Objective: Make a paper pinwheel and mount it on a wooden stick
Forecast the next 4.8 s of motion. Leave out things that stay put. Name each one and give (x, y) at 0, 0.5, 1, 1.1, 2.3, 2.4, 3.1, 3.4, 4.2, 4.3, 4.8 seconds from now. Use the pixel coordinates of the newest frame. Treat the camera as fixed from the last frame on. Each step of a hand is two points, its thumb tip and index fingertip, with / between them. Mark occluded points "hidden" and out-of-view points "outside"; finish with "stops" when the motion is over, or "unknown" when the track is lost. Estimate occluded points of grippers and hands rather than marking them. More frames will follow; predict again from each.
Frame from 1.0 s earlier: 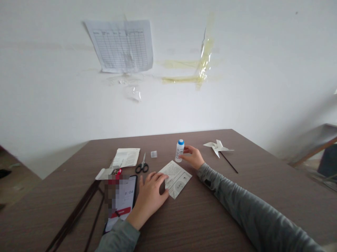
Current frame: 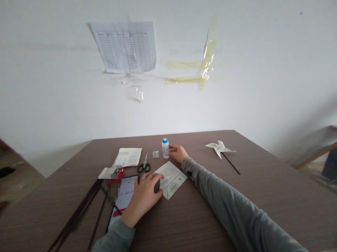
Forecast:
printed paper square, partly folded: (171, 179) (174, 179) (177, 178) stops
left hand: (155, 190)/(164, 178) (162, 190)/(169, 179) (168, 189)/(174, 179) (168, 189)/(174, 178) (170, 188)/(173, 179) (170, 188)/(173, 178) (170, 188)/(174, 176) (171, 188)/(177, 176) (173, 188)/(179, 178) stops
right hand: (162, 154)/(165, 148) (177, 170)/(177, 165) (184, 192)/(181, 186) (183, 192)/(181, 186) (182, 180)/(181, 185) (182, 179)/(179, 181) (184, 178)/(181, 181) stops

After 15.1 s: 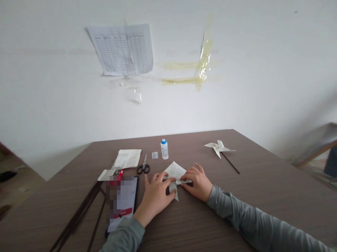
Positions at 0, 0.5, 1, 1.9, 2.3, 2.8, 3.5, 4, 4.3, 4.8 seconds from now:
left hand: (171, 191)/(176, 181) (172, 191)/(176, 179) (172, 191)/(176, 178) (172, 191)/(177, 179) (170, 191)/(176, 174) (162, 188)/(171, 172) (165, 185)/(170, 170) (169, 188)/(170, 172) (166, 188)/(167, 173) (163, 187)/(163, 173)
right hand: (182, 183)/(178, 183) (182, 184)/(179, 183) (181, 184)/(179, 183) (182, 184)/(178, 183) (181, 184)/(179, 183) (186, 176)/(179, 176) (186, 181)/(181, 180) (184, 175)/(179, 175) (177, 159)/(170, 157) (168, 160)/(158, 156)

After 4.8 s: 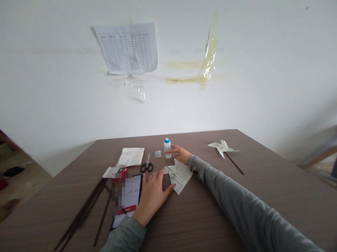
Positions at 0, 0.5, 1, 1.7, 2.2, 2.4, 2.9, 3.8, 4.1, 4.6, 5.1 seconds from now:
glue bottle with blue top: (167, 148) (173, 147) (184, 150) (189, 151) (182, 159) (180, 162) (180, 161) (186, 156) (187, 154) (189, 155) (188, 150)
right hand: (173, 157)/(162, 153) (177, 155)/(167, 151) (190, 157)/(178, 152) (185, 155)/(182, 144) (176, 163)/(182, 165) (174, 167)/(182, 168) (173, 167)/(181, 169) (178, 155)/(182, 162) (180, 156)/(181, 158) (184, 156)/(182, 146) (188, 154)/(183, 148)

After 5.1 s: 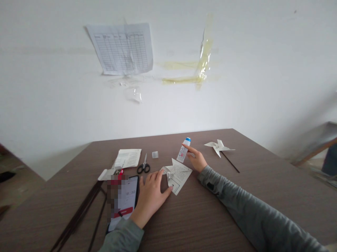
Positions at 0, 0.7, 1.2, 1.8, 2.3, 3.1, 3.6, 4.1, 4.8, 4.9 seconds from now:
glue bottle with blue top: (184, 150) (183, 151) (184, 151) (183, 152) (173, 146) (162, 148) stops
left hand: (165, 187)/(165, 171) (166, 186)/(167, 172) (165, 186)/(167, 173) (164, 187)/(166, 173) (159, 187)/(162, 174) (158, 188)/(162, 176) (159, 186)/(162, 175) (167, 186)/(167, 175) stops
right hand: (184, 154)/(180, 148) (184, 156)/(177, 152) (183, 154)/(189, 151) (181, 155)/(183, 148) (170, 150)/(172, 143) (160, 152)/(160, 144) (166, 155)/(166, 146) (178, 175)/(177, 176) (178, 188)/(177, 182) (178, 187)/(176, 181)

